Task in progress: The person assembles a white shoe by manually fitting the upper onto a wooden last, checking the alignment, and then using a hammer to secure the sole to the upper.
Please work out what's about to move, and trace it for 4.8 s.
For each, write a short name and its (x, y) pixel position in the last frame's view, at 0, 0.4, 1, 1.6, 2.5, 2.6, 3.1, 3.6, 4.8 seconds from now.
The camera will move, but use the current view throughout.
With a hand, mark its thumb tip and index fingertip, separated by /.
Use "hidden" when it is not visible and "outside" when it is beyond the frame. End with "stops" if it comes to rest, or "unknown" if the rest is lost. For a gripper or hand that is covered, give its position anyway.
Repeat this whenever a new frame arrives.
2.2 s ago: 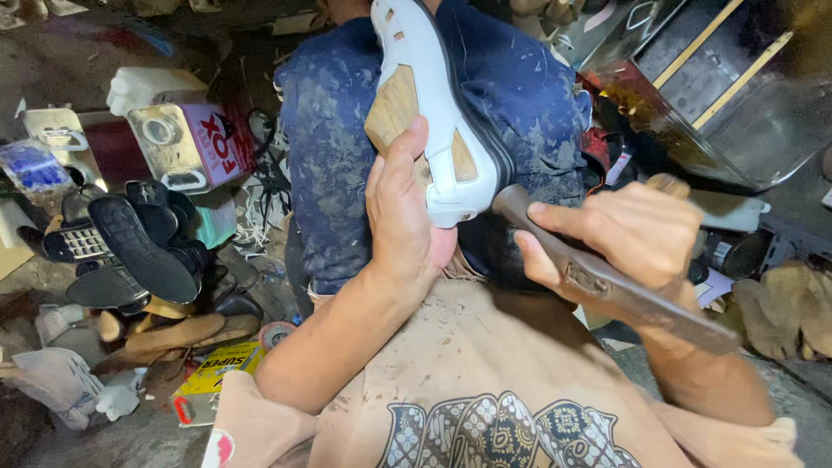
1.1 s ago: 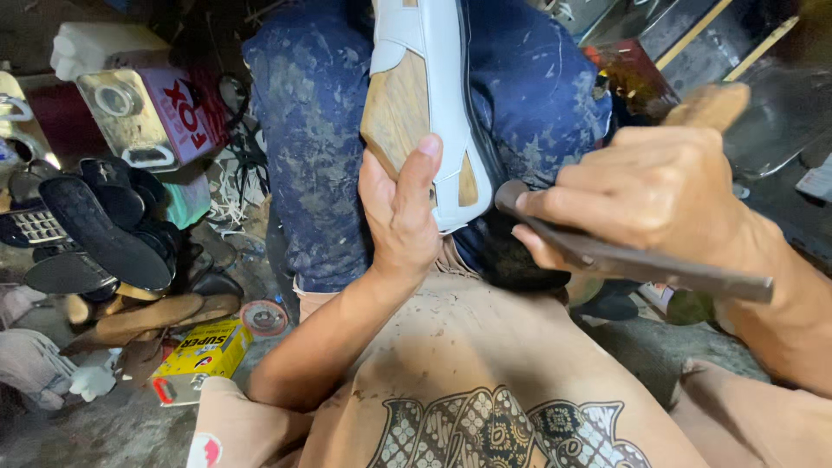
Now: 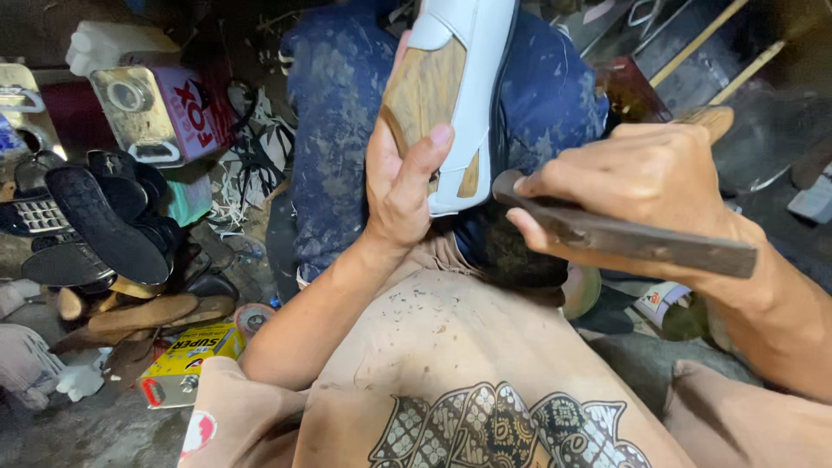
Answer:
white shoe on wooden last: (452, 88) (455, 89) (452, 85) (451, 89) (470, 216) (460, 198) (453, 225) (453, 216) (452, 224)
cobbler's hammer: (618, 231) (606, 250) (611, 235) (618, 179) (679, 277) (632, 283) (597, 322) (590, 295) (591, 286)
left hand: (440, 137)/(407, 57) (439, 145)/(412, 64) (438, 153)/(410, 66) (436, 158)/(410, 71) (443, 194)/(420, 126) (482, 204)/(412, 109) (461, 205)/(435, 123) (458, 197)/(435, 124) (444, 189)/(435, 118)
right hand: (513, 217)/(532, 199) (525, 224)/(545, 196) (520, 213)/(536, 188) (516, 196)/(525, 171) (595, 260)/(599, 235) (559, 270)/(563, 248) (525, 301)/(529, 272) (509, 284)/(512, 266) (519, 262)/(536, 237)

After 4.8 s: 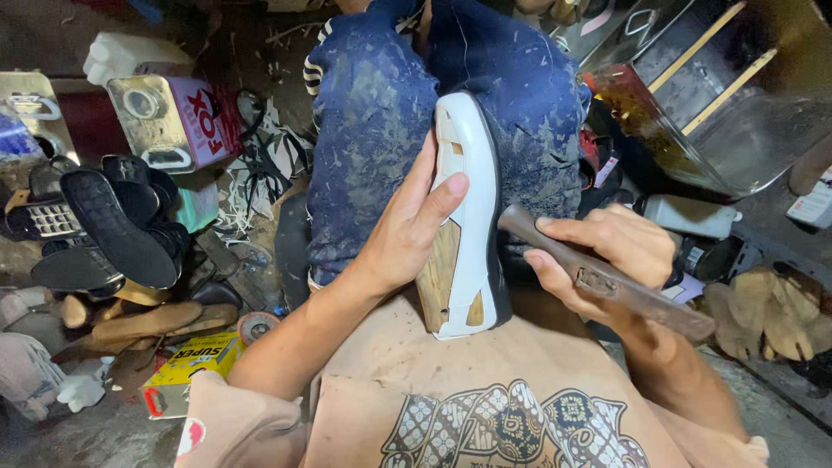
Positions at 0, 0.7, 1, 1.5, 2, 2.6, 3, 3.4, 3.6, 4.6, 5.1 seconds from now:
white shoe on wooden last: (465, 218) (463, 216) (464, 210) (462, 200) (462, 201) (461, 201) (459, 200) (462, 204) (463, 206) (454, 176) (439, 190)
cobbler's hammer: (601, 277) (620, 251) (606, 264) (618, 236) (607, 250) (623, 231) (608, 241) (636, 211) (635, 230) (673, 212) (640, 198)
left hand: (460, 183)/(449, 119) (472, 184)/(449, 113) (473, 179)/(450, 109) (479, 183)/(453, 105) (467, 173)/(452, 106) (466, 174)/(453, 106) (470, 174)/(456, 108) (472, 181)/(462, 113) (474, 184)/(463, 114) (483, 186)/(479, 86) (479, 198)/(496, 148)
right hand: (530, 255)/(546, 231) (527, 245)/(539, 220) (534, 240)/(551, 215) (523, 230)/(532, 207) (535, 229)/(552, 205) (531, 223)/(541, 198) (531, 213)/(544, 191) (533, 212)/(546, 188) (547, 215)/(563, 187) (581, 210)/(591, 175) (546, 195)/(554, 163)

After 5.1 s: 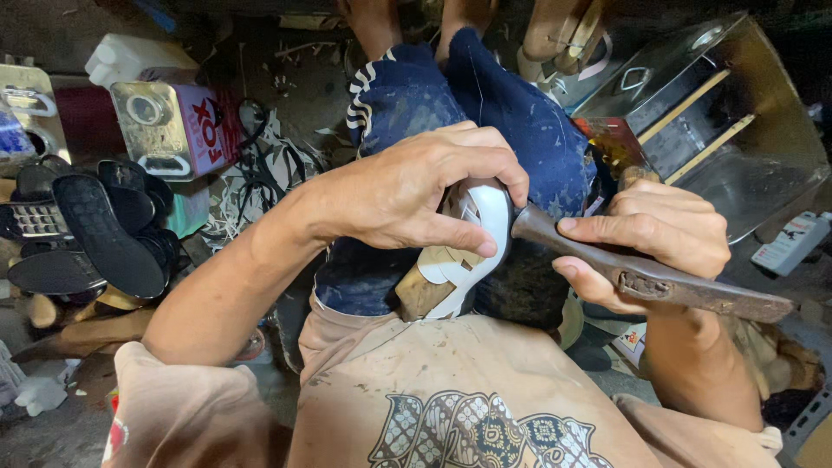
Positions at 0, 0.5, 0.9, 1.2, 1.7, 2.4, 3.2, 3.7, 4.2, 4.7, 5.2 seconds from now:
white shoe on wooden last: (463, 250) (490, 246) (485, 243) (486, 241) (492, 246) (503, 235) (480, 247) (479, 233) (469, 228) stops
cobbler's hammer: (647, 276) (691, 314) (639, 324) (633, 316) (663, 287) (666, 332) (714, 347) (683, 347) (690, 319) (675, 362) (681, 362)
left hand: (501, 262)/(519, 216) (513, 295)/(484, 168) (507, 286)/(496, 181) (507, 286)/(496, 181) (512, 288)/(494, 188) (523, 271)/(527, 172) (523, 280)/(552, 206) (523, 274)/(554, 196) (524, 269)/(548, 203) (519, 280)/(558, 210) (545, 281)/(557, 211)
right hand: (560, 261)/(569, 231) (621, 294)/(628, 258) (567, 300)/(580, 268) (561, 289)/(572, 263) (556, 293)/(566, 262) (590, 302)/(604, 268) (594, 336)/(603, 300) (599, 317)/(612, 283) (586, 299)/(596, 274) (586, 337)/(599, 301) (591, 325)/(606, 296)

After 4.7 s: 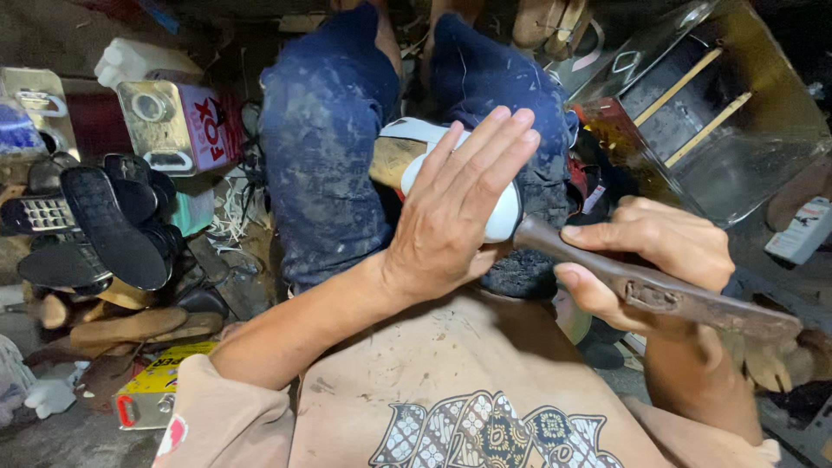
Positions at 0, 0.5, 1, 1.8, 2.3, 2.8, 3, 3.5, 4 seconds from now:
white shoe on wooden last: (445, 177) (446, 177) (444, 176) (442, 176) (442, 182) (441, 144) (439, 141) (438, 133) (436, 127)
cobbler's hammer: (653, 287) (660, 289) (640, 242) (643, 265) (657, 227) (612, 288) (607, 285) (611, 267) (606, 280)
left hand: (502, 236)/(529, 146) (523, 226)/(530, 149) (501, 214)/(515, 155) (492, 225)/(519, 178) (405, 242)/(428, 218) (448, 131)/(447, 115) (452, 131)/(449, 117) (456, 139)/(430, 119) (462, 149)/(431, 128)
right hand: (563, 271)/(575, 237) (568, 262)/(584, 234) (539, 246)/(553, 221) (547, 258)/(559, 231) (570, 228)/(576, 202) (542, 264)/(556, 240) (538, 261)/(555, 234) (522, 250)/(533, 234) (534, 265)/(547, 241)

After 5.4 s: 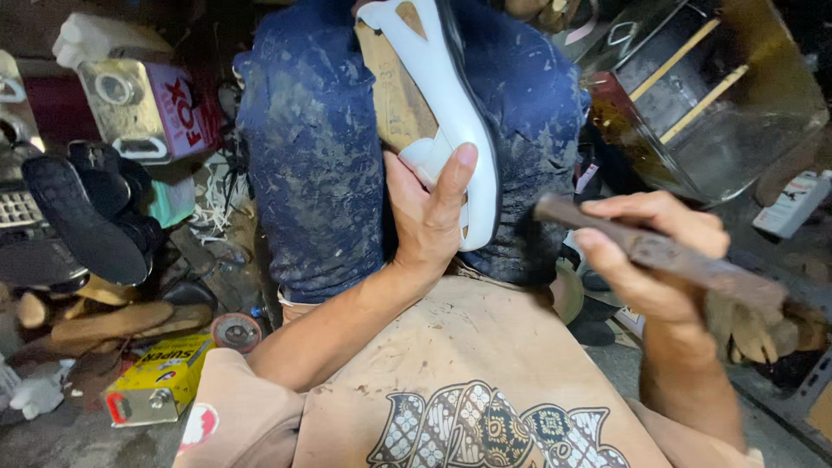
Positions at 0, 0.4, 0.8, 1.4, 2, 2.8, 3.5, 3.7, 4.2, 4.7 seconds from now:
white shoe on wooden last: (437, 117) (427, 108) (425, 109) (427, 109) (440, 121) (440, 111) (441, 113) (449, 108) (454, 108) (439, 201)
cobbler's hammer: (657, 254) (608, 244) (615, 222) (612, 249) (640, 221) (603, 254) (625, 208) (625, 209) (631, 173) (649, 171)
left hand: (465, 154)/(425, 123) (462, 149)/(417, 130) (458, 152)/(408, 114) (458, 166)/(420, 125) (475, 176)/(430, 142) (478, 171)/(439, 148) (474, 181)/(440, 153) (475, 181)/(445, 139) (477, 187)/(441, 179) (465, 222)/(445, 173)
right hand: (583, 232)/(596, 208) (526, 234)/(541, 218) (524, 220)/(536, 201) (544, 234)/(556, 212) (555, 220)/(561, 197) (524, 233)/(533, 219) (542, 207)/(552, 190) (546, 204)/(559, 182) (537, 183)/(548, 169) (612, 189)/(604, 185)

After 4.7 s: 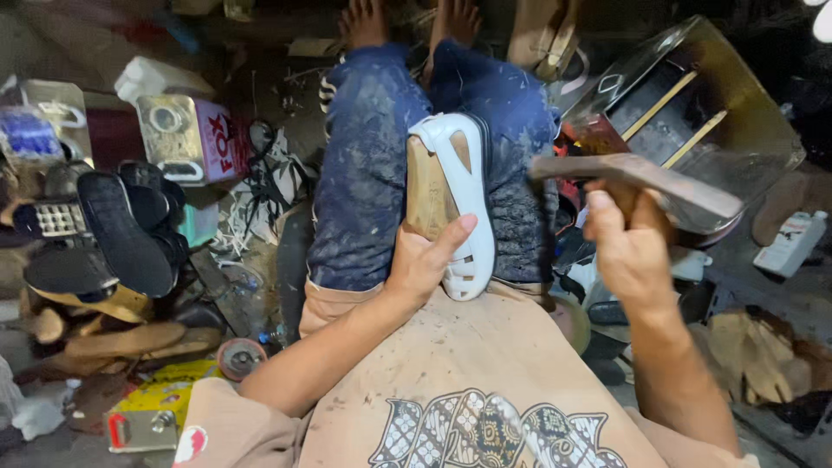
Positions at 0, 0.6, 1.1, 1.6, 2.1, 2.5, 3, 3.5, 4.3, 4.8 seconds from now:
white shoe on wooden last: (450, 205) (448, 198) (448, 198) (452, 190) (450, 193) (447, 193) (412, 169) (421, 173) stops
cobbler's hammer: (633, 182) (669, 118) (646, 143) (627, 192) (604, 213) (555, 236) (675, 221) (633, 247) (624, 192) (602, 203)
left hand: (473, 223)/(455, 185) (467, 229)/(445, 181) (471, 226)/(444, 173) (471, 219)/(444, 168) (468, 219)/(446, 174) (468, 218)/(454, 181) (445, 221)/(434, 175) (452, 198)/(438, 169) (448, 201)/(434, 176) (441, 201)/(420, 171)
right hand: (601, 198)/(595, 196) (604, 145)/(603, 157) (562, 171)/(557, 190) (554, 210)/(538, 236) (562, 216)/(547, 250) (521, 253)/(519, 285) (629, 228)/(613, 244) (575, 251)/(582, 213) (574, 205)/(592, 183) (555, 194)/(570, 201)

